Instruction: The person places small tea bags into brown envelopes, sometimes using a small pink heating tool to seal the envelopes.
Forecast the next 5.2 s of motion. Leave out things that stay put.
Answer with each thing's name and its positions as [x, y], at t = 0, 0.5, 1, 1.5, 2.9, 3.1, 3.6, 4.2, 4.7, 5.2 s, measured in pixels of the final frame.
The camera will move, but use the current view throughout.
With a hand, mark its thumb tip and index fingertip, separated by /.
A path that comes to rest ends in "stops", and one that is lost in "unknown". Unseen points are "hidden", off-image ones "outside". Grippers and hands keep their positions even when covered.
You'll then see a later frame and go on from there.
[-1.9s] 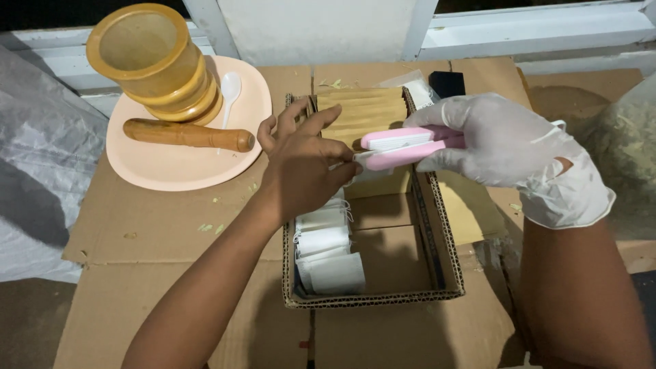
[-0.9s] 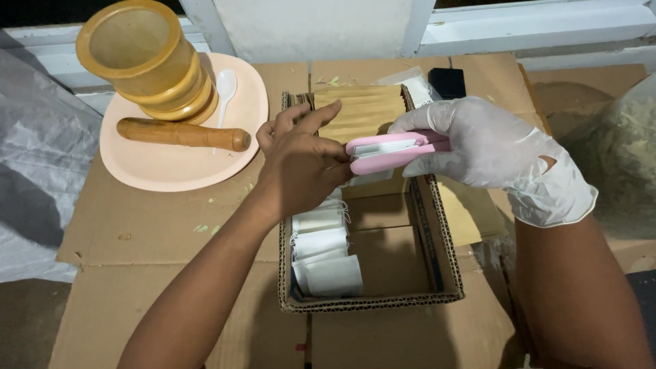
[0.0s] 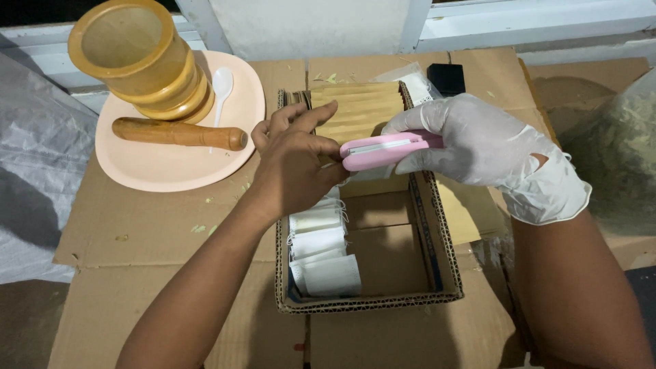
left hand: [355, 171]/[351, 166] [359, 178]/[354, 143] [357, 161]/[358, 146] [354, 163]/[352, 156] [360, 169]/[354, 147] [361, 168]/[354, 147] [362, 170]/[356, 146] [358, 167]/[353, 150] stops
right hand: [398, 169]/[383, 150] [394, 157]/[384, 147] [380, 165]/[378, 124] [374, 162]/[376, 129] [378, 162]/[382, 130] [379, 161]/[382, 131] [380, 159]/[383, 137] [372, 173]/[362, 125] [371, 175]/[360, 135] [370, 177]/[362, 135]

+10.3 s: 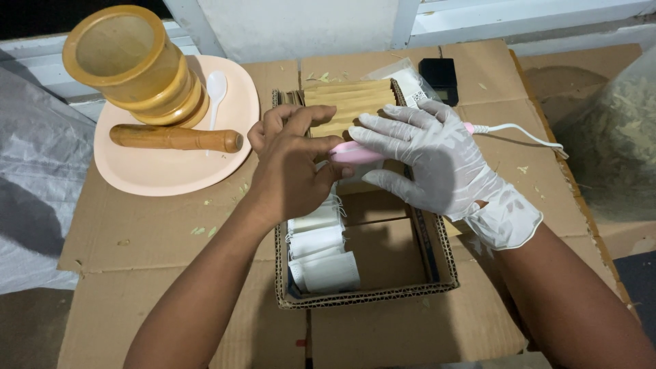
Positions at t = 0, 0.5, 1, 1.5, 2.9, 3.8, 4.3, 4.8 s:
pink heat sealer: [396, 144] [396, 143] [396, 143] [396, 143] [396, 144] [396, 143] [395, 143] [409, 140]
small white tea bag: [358, 172] [358, 172] [358, 172] [358, 171] [359, 172] [358, 172] [358, 175] [363, 185]
left hand: [355, 170]/[349, 150] [355, 169]/[349, 151] [353, 170]/[349, 151] [352, 168]/[349, 153] [352, 169]/[352, 150] [351, 168]/[351, 152] [354, 173]/[355, 145] [363, 174]/[338, 93]
right hand: [366, 176]/[355, 130] [363, 177]/[356, 135] [364, 178]/[356, 135] [366, 177]/[356, 130] [366, 175]/[356, 135] [365, 176]/[357, 135] [367, 176]/[357, 126] [397, 150]/[385, 108]

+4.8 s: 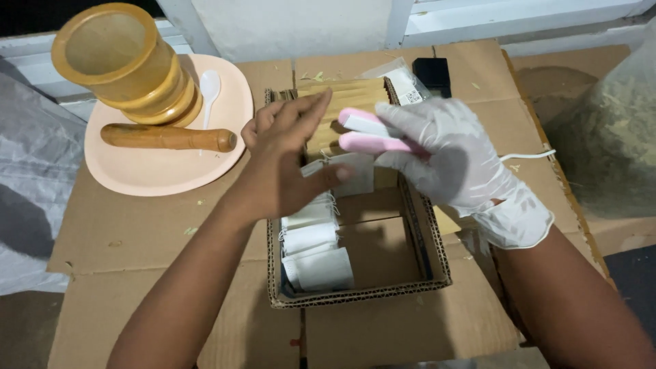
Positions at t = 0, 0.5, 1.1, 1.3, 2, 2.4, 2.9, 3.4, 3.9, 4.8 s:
pink heat sealer: [400, 139] [502, 117] [526, 130] [521, 138] [524, 150] stops
brown paper envelope: [443, 213] [443, 213] [443, 213] [443, 213] [443, 213] [446, 181] [460, 129] [372, 154] [358, 186] [364, 188]
left hand: [354, 174]/[329, 94] [476, 147]/[470, 73] [502, 146]/[484, 130] [496, 144]/[477, 130] [438, 151]/[445, 142] [440, 135]/[441, 143] [397, 105]/[403, 103] [344, 188]/[333, 117] [356, 189]/[345, 109] [352, 188]/[347, 143]
right hand: [389, 150]/[376, 108] [483, 146]/[499, 89] [496, 138]/[520, 134] [485, 136]/[518, 146] [478, 158]/[489, 161] [458, 172]/[465, 151] [475, 146]/[476, 113] [401, 133]/[388, 78] [371, 164]/[328, 94] [374, 160]/[324, 105]

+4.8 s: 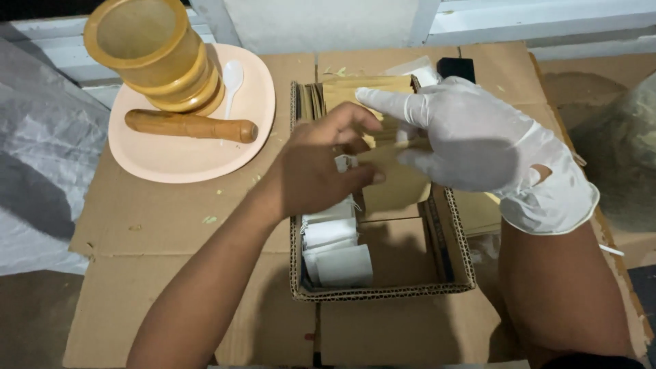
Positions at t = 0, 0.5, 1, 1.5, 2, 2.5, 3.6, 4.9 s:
brown paper envelope: [394, 176] [372, 120] [400, 143] [394, 176] [379, 176] [375, 165] [375, 171] [369, 173]
left hand: [381, 176]/[378, 131] [337, 130]/[318, 106] [366, 164]/[328, 112] [390, 181]/[376, 92] [378, 168]/[337, 62] [360, 159]/[333, 70] [372, 170]/[358, 128] [368, 167]/[344, 147]
right hand: [404, 150]/[358, 92] [409, 138]/[398, 66] [407, 120]/[383, 95] [394, 161]/[356, 125] [379, 157]/[343, 100] [387, 141]/[356, 90] [393, 148]/[351, 111] [388, 148]/[350, 108]

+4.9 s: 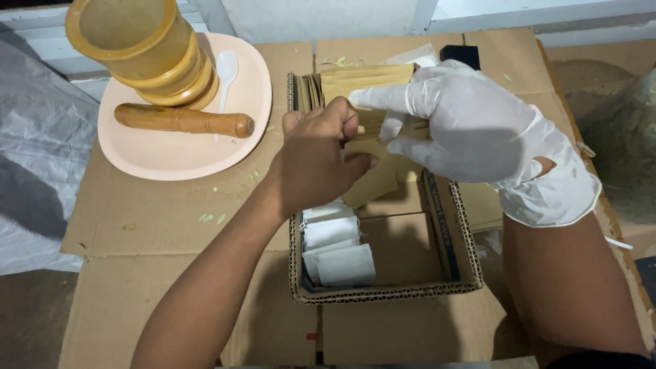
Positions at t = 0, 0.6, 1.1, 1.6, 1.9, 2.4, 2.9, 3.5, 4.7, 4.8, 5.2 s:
brown paper envelope: [372, 170] [385, 165] [393, 147] [388, 150] [386, 150] [385, 157] [399, 167] [400, 171] [392, 175] stops
left hand: [370, 162]/[345, 142] [381, 161]/[352, 139] [376, 157]/[346, 139] [378, 160]/[351, 161] [376, 159]/[357, 156] [377, 161]/[360, 142] [374, 153]/[373, 134] [383, 151]/[370, 148] [382, 150]/[378, 145] [381, 144]/[374, 144] [389, 132]/[377, 137]
right hand: [392, 142]/[351, 101] [408, 126]/[367, 76] [422, 109]/[402, 39] [417, 130]/[385, 61] [410, 130]/[374, 63] [420, 114]/[374, 68] [414, 123]/[375, 58] [404, 125]/[372, 78] [414, 138]/[376, 97] [411, 139]/[373, 86] [414, 136]/[369, 70]

